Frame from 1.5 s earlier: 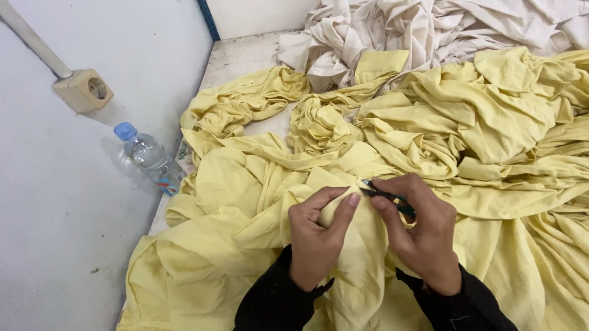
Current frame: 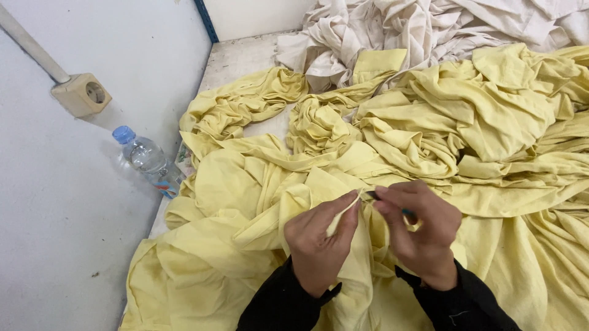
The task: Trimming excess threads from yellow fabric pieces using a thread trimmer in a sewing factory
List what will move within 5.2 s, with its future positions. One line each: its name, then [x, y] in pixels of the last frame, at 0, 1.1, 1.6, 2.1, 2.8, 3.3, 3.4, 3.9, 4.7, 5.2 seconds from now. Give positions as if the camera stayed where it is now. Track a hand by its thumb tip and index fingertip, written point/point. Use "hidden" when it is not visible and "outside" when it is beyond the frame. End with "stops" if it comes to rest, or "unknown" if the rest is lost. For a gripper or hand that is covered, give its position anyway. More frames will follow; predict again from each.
black and green thread snips: [396, 206] [380, 208] [371, 207] [381, 215] [331, 272] [369, 220] [376, 217] [386, 180] [498, 138] [372, 192]
yellow garment: [354, 262] [354, 268] [354, 268] [352, 266] [290, 287] [300, 263] [302, 263] [302, 266] [351, 239] [325, 248]
left hand: [358, 201]/[356, 195] [352, 215]/[350, 219] [346, 217]/[344, 219] [346, 197]/[339, 198] [233, 181]/[222, 192] [179, 183]/[180, 194] [182, 184]/[179, 190] [153, 223]/[164, 220] [229, 179]/[221, 183] [249, 175]/[251, 172]
right hand: [375, 200]/[381, 193] [378, 205]/[387, 206] [367, 213]/[373, 202] [342, 226]/[343, 189] [298, 282]/[286, 247] [343, 227]/[340, 211] [350, 227]/[348, 208] [368, 181]/[360, 164] [464, 153]/[484, 120] [338, 195]/[351, 197]

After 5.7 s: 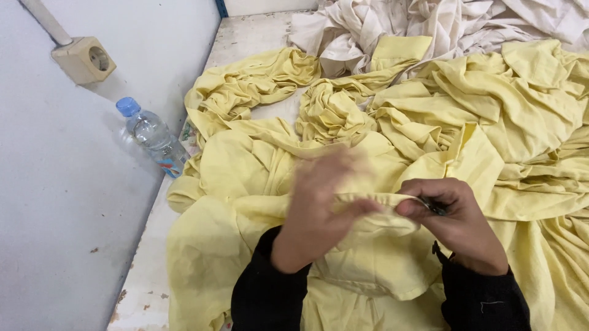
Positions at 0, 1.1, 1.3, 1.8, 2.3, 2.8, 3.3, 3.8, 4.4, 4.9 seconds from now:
black and green thread snips: [433, 206] [461, 207] [454, 209] [438, 197] [412, 204] [409, 202] [429, 194] [420, 197] [458, 190] [518, 182]
yellow garment: [364, 253] [372, 257] [368, 258] [367, 255] [375, 255] [373, 256] [371, 254] [369, 256] [374, 247] [383, 244]
left hand: [381, 205]/[376, 179] [397, 208]/[396, 227] [385, 199]/[395, 198] [364, 193]/[377, 193] [377, 199]/[389, 204] [376, 196]/[389, 204] [338, 177]/[371, 192] [361, 184]/[372, 189] [343, 173]/[354, 178] [353, 249]/[317, 215]
right hand: [394, 207]/[396, 217] [431, 198]/[416, 214] [418, 193]/[417, 211] [422, 206]/[431, 179] [400, 213]/[415, 193] [398, 209]/[416, 192] [390, 199]/[394, 194] [391, 194]/[397, 181] [418, 200]/[412, 177] [508, 160]/[502, 160]

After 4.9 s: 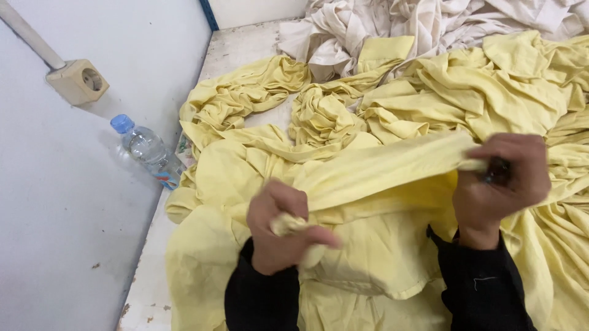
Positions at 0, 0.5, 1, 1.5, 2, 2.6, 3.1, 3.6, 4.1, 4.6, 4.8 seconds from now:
black and green thread snips: [495, 171] [480, 169] [468, 181] [408, 191] [526, 148] [497, 178] [362, 203] [375, 199] [422, 193] [407, 207] [384, 182]
yellow garment: [368, 239] [370, 239] [373, 249] [358, 250] [369, 235] [348, 246] [348, 255] [358, 253] [357, 250] [340, 246] [344, 255]
left hand: [336, 245]/[301, 215] [296, 167]/[301, 181] [362, 207]/[339, 185] [358, 192]/[332, 175] [279, 207]/[275, 238] [254, 165]/[246, 166] [323, 168]/[307, 193] [295, 154]/[283, 176] [345, 186]/[308, 133] [287, 167]/[266, 178] [290, 192]/[276, 208]
right hand: [485, 150]/[477, 150] [452, 187]/[445, 168] [427, 182]/[429, 195] [401, 173]/[386, 171] [513, 149]/[513, 119] [457, 177]/[445, 170] [345, 208]/[337, 173] [337, 210]/[336, 207] [383, 196]/[378, 198] [364, 229]/[376, 232] [364, 187]/[354, 170]

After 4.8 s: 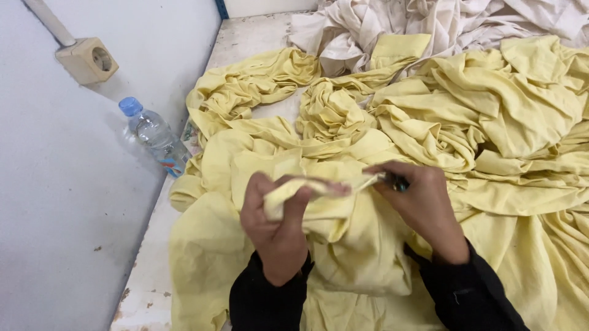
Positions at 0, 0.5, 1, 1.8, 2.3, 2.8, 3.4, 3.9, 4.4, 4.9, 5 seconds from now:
black and green thread snips: [396, 181] [473, 179] [376, 236] [524, 203] [495, 133] [420, 221] [411, 189] [395, 195] [401, 193] [397, 197] [403, 202]
yellow garment: [354, 253] [361, 241] [352, 269] [354, 240] [375, 240] [375, 259] stops
left hand: [307, 185]/[290, 202] [371, 187]/[347, 142] [333, 162]/[339, 170] [158, 165]/[181, 174] [282, 156]/[287, 171] [367, 178]/[367, 183] [350, 178]/[345, 196] [357, 182]/[353, 199] [352, 182]/[348, 200] [358, 185]/[353, 200] [361, 187]/[357, 201]
right hand: [375, 185]/[366, 167] [430, 159]/[436, 161] [338, 260]/[341, 259] [521, 238]/[486, 208] [464, 117]/[482, 101] [390, 185]/[388, 186] [390, 198]/[412, 179] [391, 199]/[395, 188] [393, 199]/[404, 187] [393, 200]/[400, 189] [396, 201]/[398, 192]

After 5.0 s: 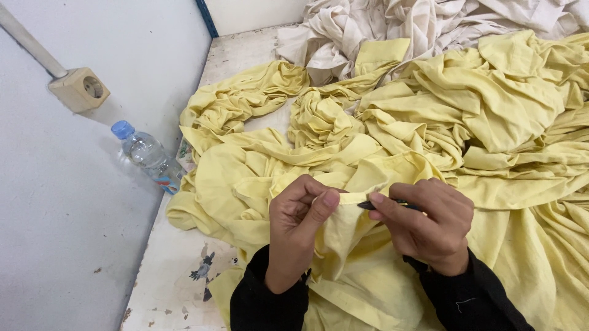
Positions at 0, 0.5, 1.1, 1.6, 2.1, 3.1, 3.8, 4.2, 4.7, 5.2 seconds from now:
black and green thread snips: [379, 205] [369, 210] [375, 210] [396, 196] [408, 213] [409, 186] [433, 176] [430, 178] [432, 187] [447, 167]
yellow garment: [354, 264] [356, 267] [356, 267] [355, 264] [357, 260] [358, 244] [342, 228] [362, 238] [370, 246] [373, 241]
left hand: [336, 193]/[334, 207] [349, 199]/[356, 214] [343, 194]/[341, 222] [325, 187]/[334, 204] [320, 206]/[330, 222] [322, 163]/[346, 168] [219, 147]/[214, 171] [326, 165]/[340, 187] [365, 203]/[366, 180] [339, 198]/[342, 207]
right hand: [373, 204]/[374, 196] [364, 216]/[368, 199] [361, 210]/[365, 205] [360, 215]/[356, 198] [386, 182]/[388, 191] [374, 205]/[373, 193] [408, 196]/[402, 174] [396, 188]/[390, 181] [395, 189]/[396, 184] [443, 136]/[429, 135]

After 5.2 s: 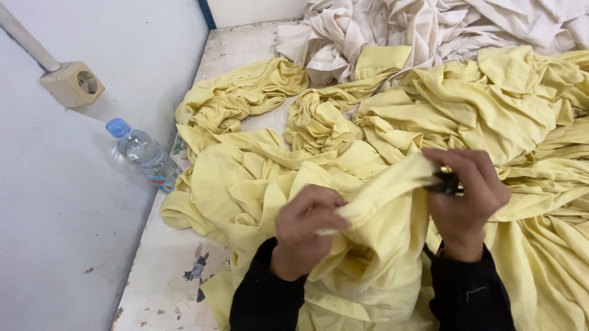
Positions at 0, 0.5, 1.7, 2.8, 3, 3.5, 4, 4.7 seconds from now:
black and green thread snips: [446, 183] [427, 187] [399, 193] [406, 186] [397, 186] [384, 184] [408, 200] [404, 209]
yellow garment: [373, 253] [370, 242] [338, 249] [347, 245] [348, 245] [347, 245] [352, 247] [352, 248]
left hand: [343, 211]/[345, 220] [321, 162]/[304, 131] [259, 151]/[280, 170] [347, 176]/[354, 176] [356, 180]/[359, 179] [349, 179]/[351, 176] [357, 183]/[358, 179] [348, 209]/[364, 220]
right hand: [443, 153]/[430, 152] [396, 192]/[393, 197] [364, 199]/[370, 209] [393, 193]/[398, 170] [381, 189]/[386, 172] [375, 187]/[382, 174] [368, 195]/[380, 181] [394, 218]/[386, 198]

